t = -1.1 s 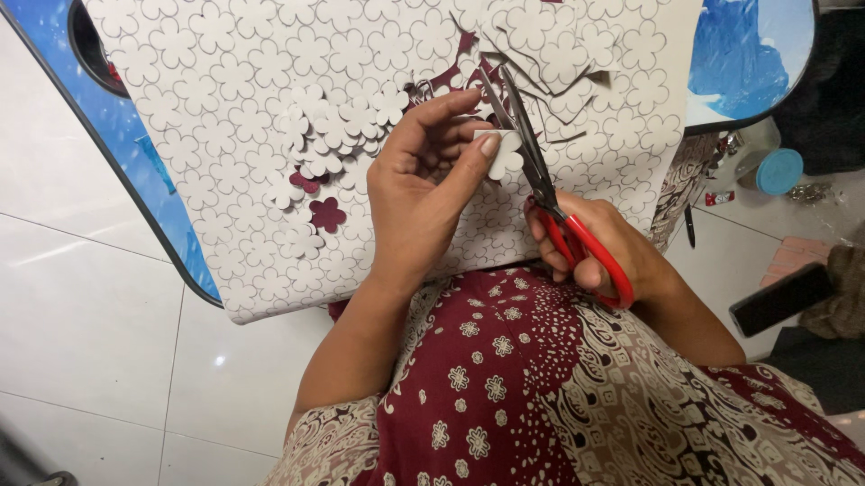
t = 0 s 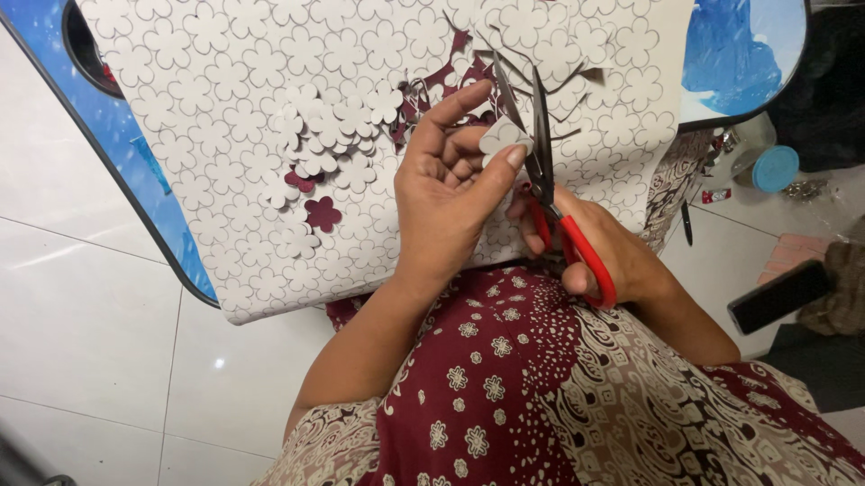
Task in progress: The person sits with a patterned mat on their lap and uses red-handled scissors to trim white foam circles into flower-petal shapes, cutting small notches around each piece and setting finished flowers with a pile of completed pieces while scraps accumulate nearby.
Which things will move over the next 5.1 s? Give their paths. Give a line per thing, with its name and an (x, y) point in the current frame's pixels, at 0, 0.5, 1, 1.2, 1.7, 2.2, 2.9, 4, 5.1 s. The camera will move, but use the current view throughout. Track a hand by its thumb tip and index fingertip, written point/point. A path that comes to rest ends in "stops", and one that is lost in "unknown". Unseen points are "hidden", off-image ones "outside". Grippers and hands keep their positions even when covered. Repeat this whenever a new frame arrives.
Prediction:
white foam flower piece: (503, 142) (503, 141) (488, 138) (486, 135) (484, 133) (503, 148) (527, 139) (513, 157) (506, 161)
left hand: (515, 155)/(480, 89) (511, 158)/(474, 84) (484, 143)/(443, 73) (476, 141)/(433, 73) (466, 133)/(425, 71) (497, 149)/(465, 90) (525, 159)/(511, 135) (507, 163)/(493, 116) (496, 162)/(481, 118)
right hand: (587, 282)/(516, 211) (591, 284)/(530, 227) (580, 285)/(540, 241) (576, 287)/(544, 244) (572, 287)/(554, 251) (588, 276)/(521, 224) (582, 266)/(519, 217) (603, 271)/(525, 225) (583, 279)/(521, 214)

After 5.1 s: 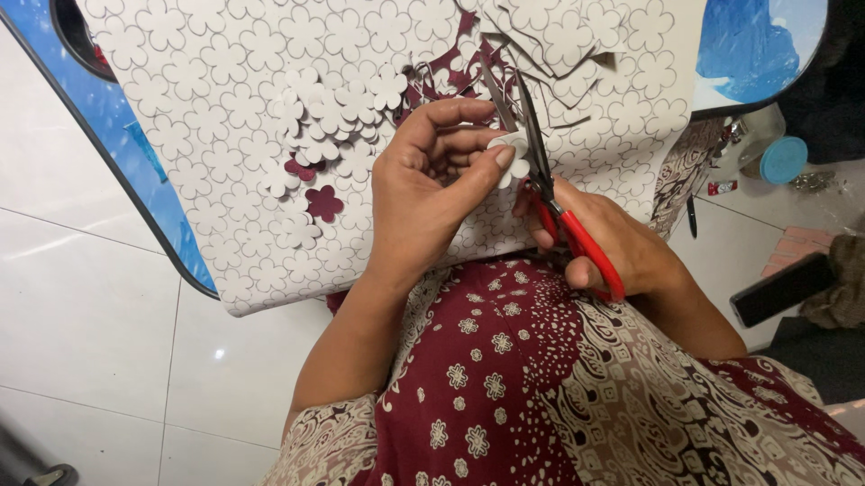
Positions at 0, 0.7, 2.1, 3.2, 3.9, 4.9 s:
red-handled scissors: (546, 193) (548, 195) (553, 191) (544, 195) (568, 164) (563, 166)
white foam flower piece: (510, 154) (503, 154) (512, 145) (488, 131) (536, 106) (538, 120)
left hand: (500, 155)/(485, 109) (494, 149)/(477, 101) (519, 152)/(496, 99) (488, 136)/(453, 75) (536, 119)/(514, 79) (535, 124)/(528, 92)
right hand: (586, 277)/(524, 208) (595, 275)/(542, 229) (590, 278)/(526, 197) (581, 284)/(561, 241) (623, 247)/(538, 198) (617, 258)/(526, 190)

